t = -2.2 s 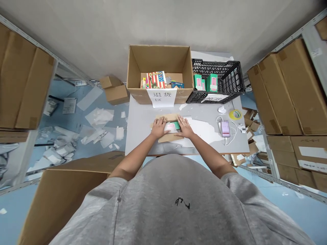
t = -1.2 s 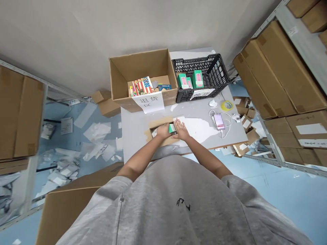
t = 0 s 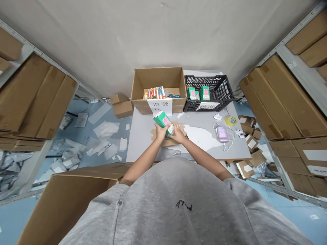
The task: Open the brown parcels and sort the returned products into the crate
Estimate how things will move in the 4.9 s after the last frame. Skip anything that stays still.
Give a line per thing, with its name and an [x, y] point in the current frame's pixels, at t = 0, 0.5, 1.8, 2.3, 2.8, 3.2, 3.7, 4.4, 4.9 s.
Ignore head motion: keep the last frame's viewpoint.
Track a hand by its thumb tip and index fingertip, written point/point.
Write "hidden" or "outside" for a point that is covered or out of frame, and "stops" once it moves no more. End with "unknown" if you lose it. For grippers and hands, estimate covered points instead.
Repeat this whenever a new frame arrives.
green and pink product box: [165, 123] [167, 130] [166, 133] [165, 132] [164, 132] [165, 133] [165, 134] [167, 132] [164, 132]
cream white bottle: hidden hidden hidden hidden hidden hidden hidden [178, 118] [185, 118]
left hand: [168, 124]/[161, 121] [168, 130]/[166, 121] [167, 132]/[169, 124] [167, 132]/[169, 124] [166, 131]/[167, 123] [166, 133]/[168, 125] [166, 133]/[169, 127] [168, 131]/[168, 126] [166, 130]/[165, 128]
right hand: [168, 135]/[170, 123] [170, 117]/[167, 116] [178, 118]/[175, 116] [179, 121]/[173, 117] [174, 122]/[173, 122] [174, 125]/[175, 125] [174, 132]/[173, 127] [182, 113]/[182, 112] [198, 108]/[194, 112]

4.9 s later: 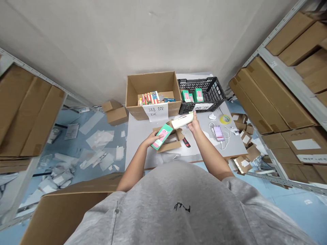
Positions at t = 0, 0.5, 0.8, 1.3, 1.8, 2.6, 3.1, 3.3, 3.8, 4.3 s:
green and pink product box: [162, 137] [169, 130] [170, 130] [167, 132] [163, 135] [161, 132] stops
cream white bottle: [182, 121] [181, 126] [181, 130] [180, 131] [178, 132] [174, 129] stops
left hand: [164, 135]/[163, 133] [169, 128]/[169, 129] [171, 128]/[171, 128] [168, 129]/[167, 131] [164, 132]/[163, 133] [162, 129]/[161, 130] [162, 129]/[162, 130] unknown

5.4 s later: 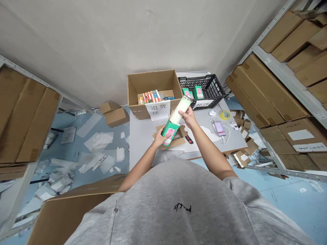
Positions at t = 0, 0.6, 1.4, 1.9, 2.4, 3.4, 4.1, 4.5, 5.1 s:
green and pink product box: [169, 133] [169, 134] [171, 135] [172, 134] [172, 134] [173, 129] [175, 128] stops
cream white bottle: [181, 110] [179, 113] [178, 117] [177, 119] [176, 120] hidden hidden hidden [179, 117]
left hand: [171, 134]/[167, 125] [171, 132]/[168, 124] [172, 135]/[170, 127] [172, 131]/[170, 125] [172, 131]/[172, 126] [174, 133]/[171, 125] [173, 130]/[172, 125] [174, 129]/[174, 127] [177, 131]/[174, 125]
right hand: [179, 111]/[182, 103] [176, 118]/[177, 107] [178, 119]/[180, 109] [178, 120]/[178, 113] [179, 120]/[178, 115] [181, 119]/[181, 116] [178, 120]/[182, 116] [177, 120]/[180, 116] [177, 123]/[182, 112]

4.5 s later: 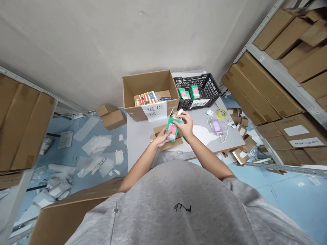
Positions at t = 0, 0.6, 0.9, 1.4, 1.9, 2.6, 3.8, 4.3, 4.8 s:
green and pink product box: [173, 129] [173, 128] [172, 129] [171, 129] [171, 130] [170, 131] [173, 127] [178, 130] [190, 110]
right hand: [173, 121]/[176, 117] [173, 124]/[178, 113] [172, 125]/[176, 116] [171, 124]/[174, 116] [168, 126]/[167, 113] [175, 115]/[181, 108] [173, 122]/[180, 112] [179, 124]/[184, 115] [194, 112]/[196, 104]

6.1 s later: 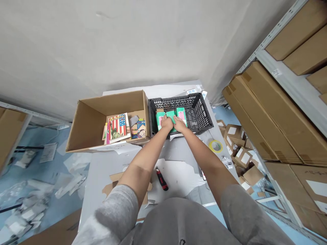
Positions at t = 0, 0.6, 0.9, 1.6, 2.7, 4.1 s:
shallow brown parcel with open flaps: [127, 186] [127, 186] [127, 186] [133, 185] [247, 191] hidden
left hand: [173, 122]/[171, 120] [168, 127]/[162, 120] [169, 126]/[167, 120] [119, 198]/[118, 187] [210, 178]/[209, 160] outside
right hand: [173, 124]/[172, 117] [173, 126]/[178, 116] [173, 125]/[173, 119] [145, 189]/[150, 173] [245, 206]/[272, 209] outside

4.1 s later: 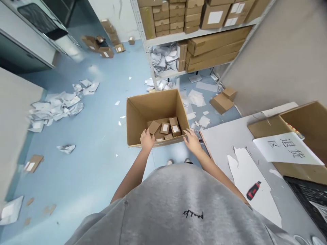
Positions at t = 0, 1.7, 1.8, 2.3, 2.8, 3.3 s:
plain brown sealed parcel: [153, 127] [148, 123] [148, 123] [149, 125] [149, 127] [149, 120]
small brown parcel with white label: [165, 128] [160, 125] [160, 126] [161, 126] [161, 127] [164, 119]
left hand: [153, 136]/[149, 129] [151, 126]/[146, 119] [151, 126]/[146, 120] [153, 128]/[144, 124] [153, 129]/[145, 126] [153, 121]/[145, 120]
right hand: [185, 137]/[183, 131] [156, 128]/[161, 121] [156, 128]/[161, 121] [156, 128]/[162, 124] [156, 128]/[163, 122] [160, 122]/[166, 115]

